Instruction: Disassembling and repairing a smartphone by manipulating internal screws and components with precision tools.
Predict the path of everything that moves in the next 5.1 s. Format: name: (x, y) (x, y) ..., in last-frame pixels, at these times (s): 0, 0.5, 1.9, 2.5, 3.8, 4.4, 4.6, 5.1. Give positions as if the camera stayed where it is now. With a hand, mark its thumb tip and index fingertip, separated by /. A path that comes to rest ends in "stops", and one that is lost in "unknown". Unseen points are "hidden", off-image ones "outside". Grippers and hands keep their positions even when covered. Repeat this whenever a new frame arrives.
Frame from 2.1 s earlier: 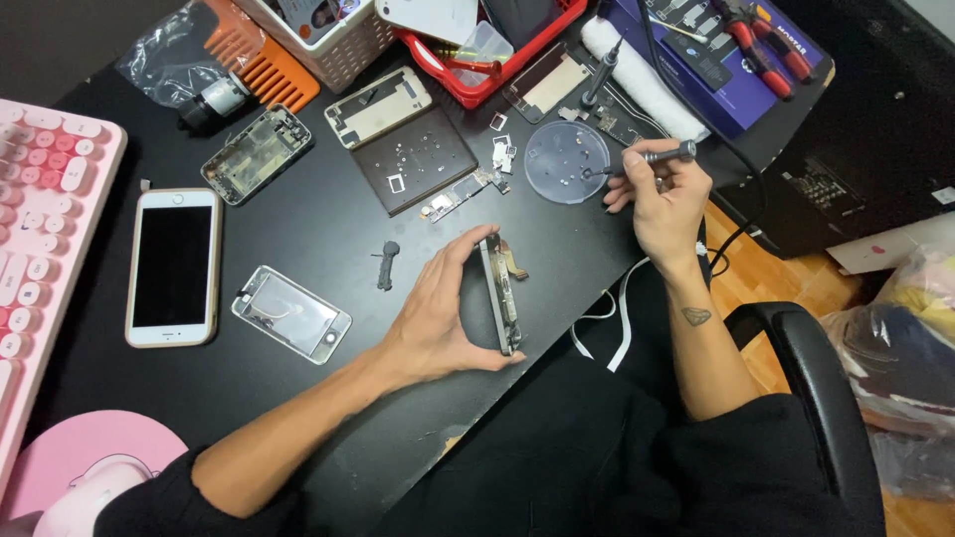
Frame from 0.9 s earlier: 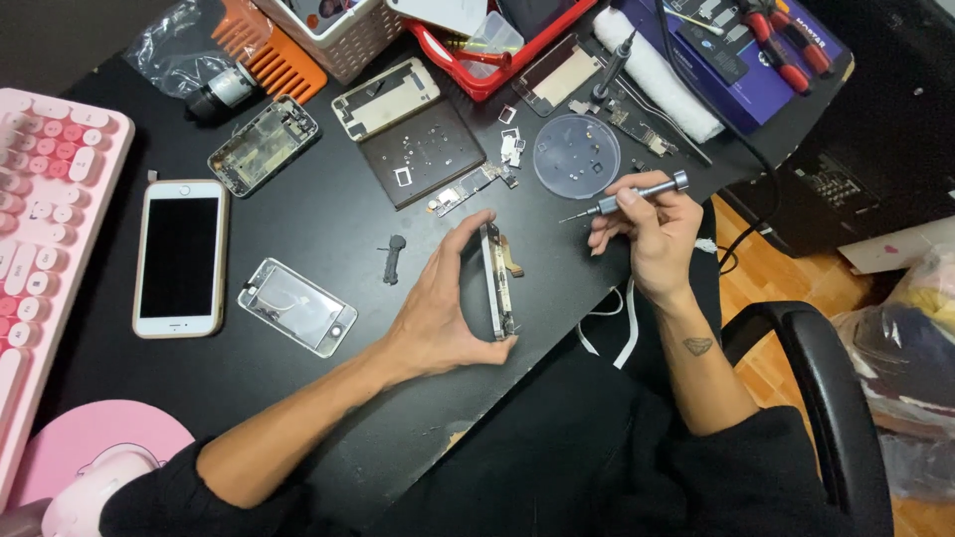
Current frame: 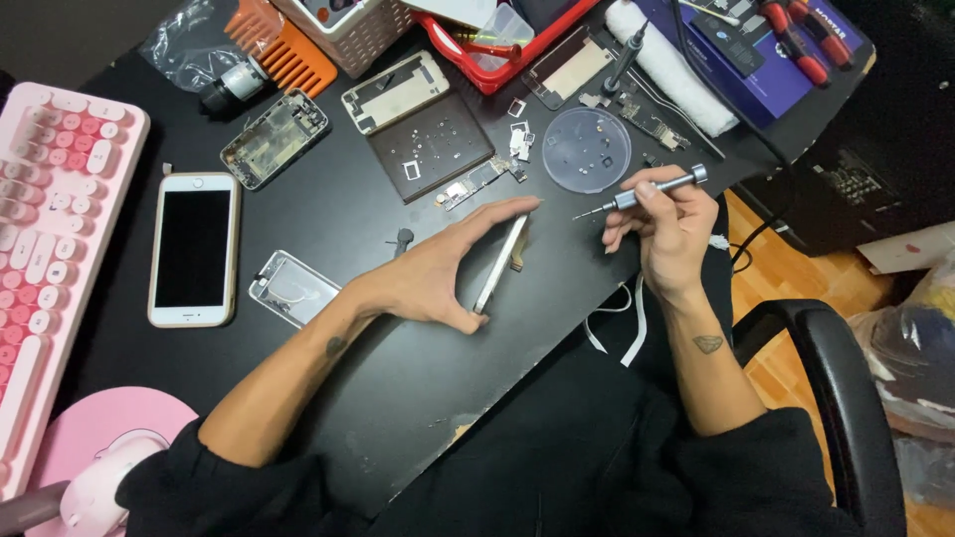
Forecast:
silver precision screwdriver: (645, 192) (643, 194) (647, 194) (649, 195) (594, 222) (597, 222) (608, 237) (601, 257)
left hand: (479, 320)/(536, 199) (486, 325)/(530, 192) (512, 340)/(532, 203) (519, 328)/(523, 204) (522, 256)/(520, 248) (521, 256)/(519, 252) (522, 259)/(518, 259) (521, 265)/(516, 265)
right hand: (642, 181)/(626, 185) (640, 180)/(625, 186) (645, 181)/(630, 187) (647, 183)/(632, 186) (587, 214)/(571, 216) (590, 214)/(574, 217) (606, 228)/(588, 228) (587, 251)/(578, 250)

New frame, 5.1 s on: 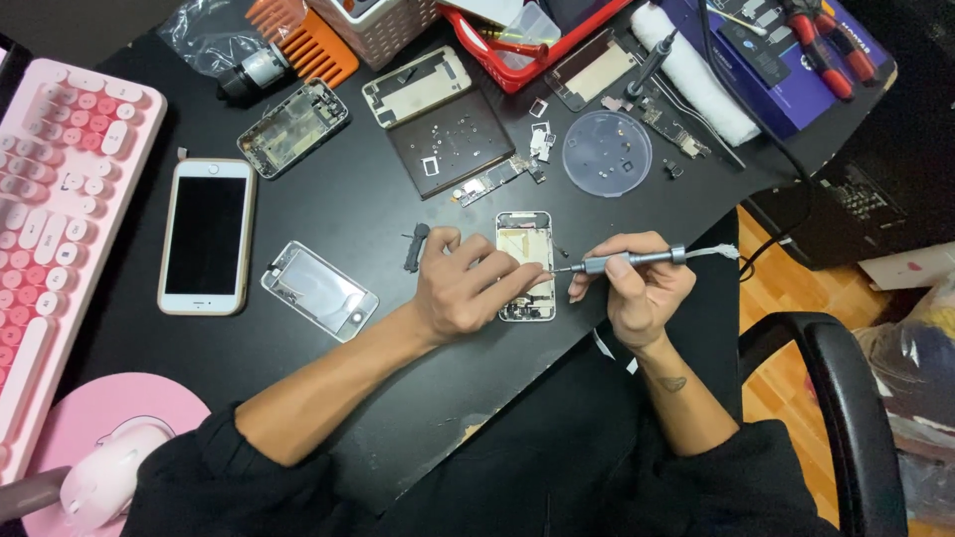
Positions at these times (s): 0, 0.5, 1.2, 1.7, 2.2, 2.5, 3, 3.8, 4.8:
silver precision screwdriver: (619, 263) (618, 264) (611, 257) (619, 252) (636, 217) (630, 219) (633, 207) (620, 217) (576, 299)
left hand: (542, 267)/(537, 267) (540, 266)/(535, 269) (538, 263)/(530, 264) (557, 288)/(527, 251) (527, 344)/(514, 216) (528, 347)/(515, 221) (528, 340)/(509, 240) (527, 346)/(520, 251) (535, 344)/(511, 282)
right hand: (606, 256)/(595, 254) (605, 258)/(596, 254) (591, 253)/(585, 248) (606, 245)/(593, 241) (637, 205)/(618, 203) (630, 212)/(637, 171) (632, 207)/(639, 164) (607, 223)/(656, 160) (552, 310)/(603, 300)

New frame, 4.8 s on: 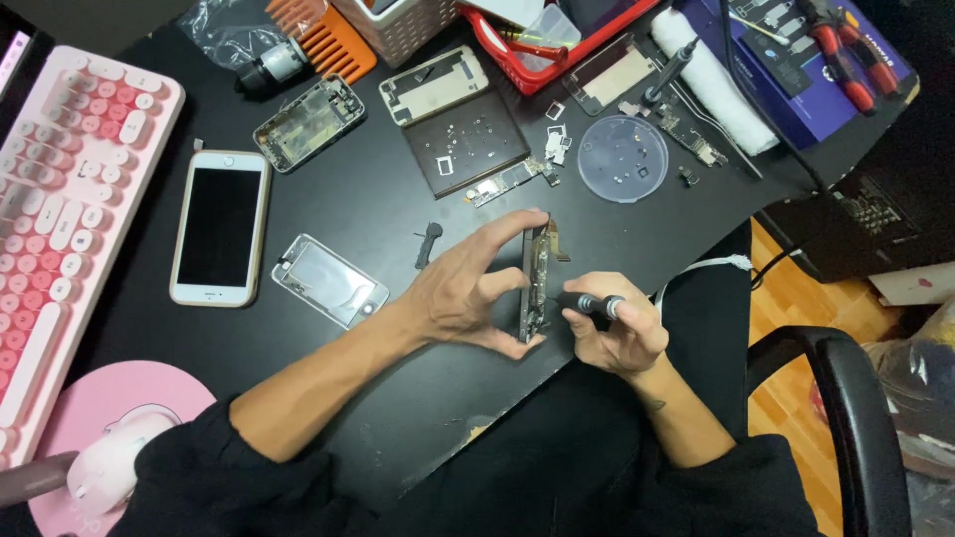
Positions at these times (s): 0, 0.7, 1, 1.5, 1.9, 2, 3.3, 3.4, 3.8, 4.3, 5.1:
silver precision screwdriver: (591, 304) (580, 308) (578, 309) (569, 313) (548, 294) (555, 289) (564, 279) stops
left hand: (548, 348)/(527, 285) (540, 365)/(527, 292) (537, 370)/(530, 294) (542, 364)/(532, 287) (551, 356)/(530, 262) (553, 351)/(531, 257) (554, 337)/(543, 235) stops
right hand: (566, 314)/(619, 307) (560, 316)/(603, 313) (555, 318)/(596, 316) (547, 319)/(576, 323) (539, 297)/(549, 291) (538, 296)/(553, 283) (551, 289)/(564, 273) (552, 289)/(559, 273) (548, 291)/(555, 277) stops

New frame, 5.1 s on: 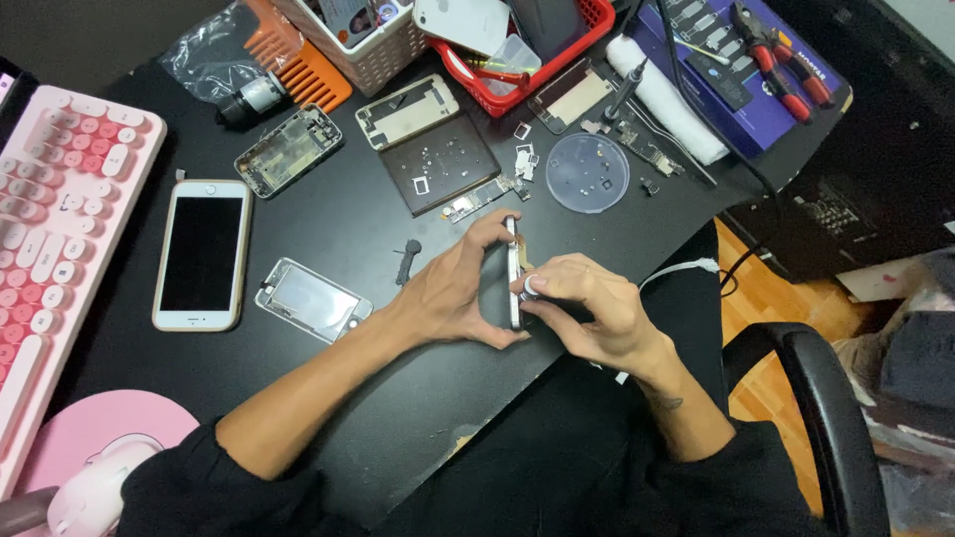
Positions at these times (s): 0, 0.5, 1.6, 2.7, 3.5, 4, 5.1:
opened smartphone chassis: (515, 273) (512, 274) (511, 276) (513, 293) (512, 269) (503, 258) (524, 289)
silver precision screwdriver: (530, 286) (527, 291) (599, 256) (554, 188) stops
left hand: (528, 345)/(515, 239) (527, 345)/(514, 237) (524, 341)/(523, 243) (526, 362)/(513, 262) (534, 330)/(488, 246) (534, 321)/(467, 215) (515, 367)/(513, 226)
right hand: (519, 301)/(525, 283) (517, 301)/(524, 292) (591, 257)/(645, 210) (534, 187)/(542, 186) (564, 203)/(594, 160) (542, 281)/(532, 267) (551, 265)/(534, 205)

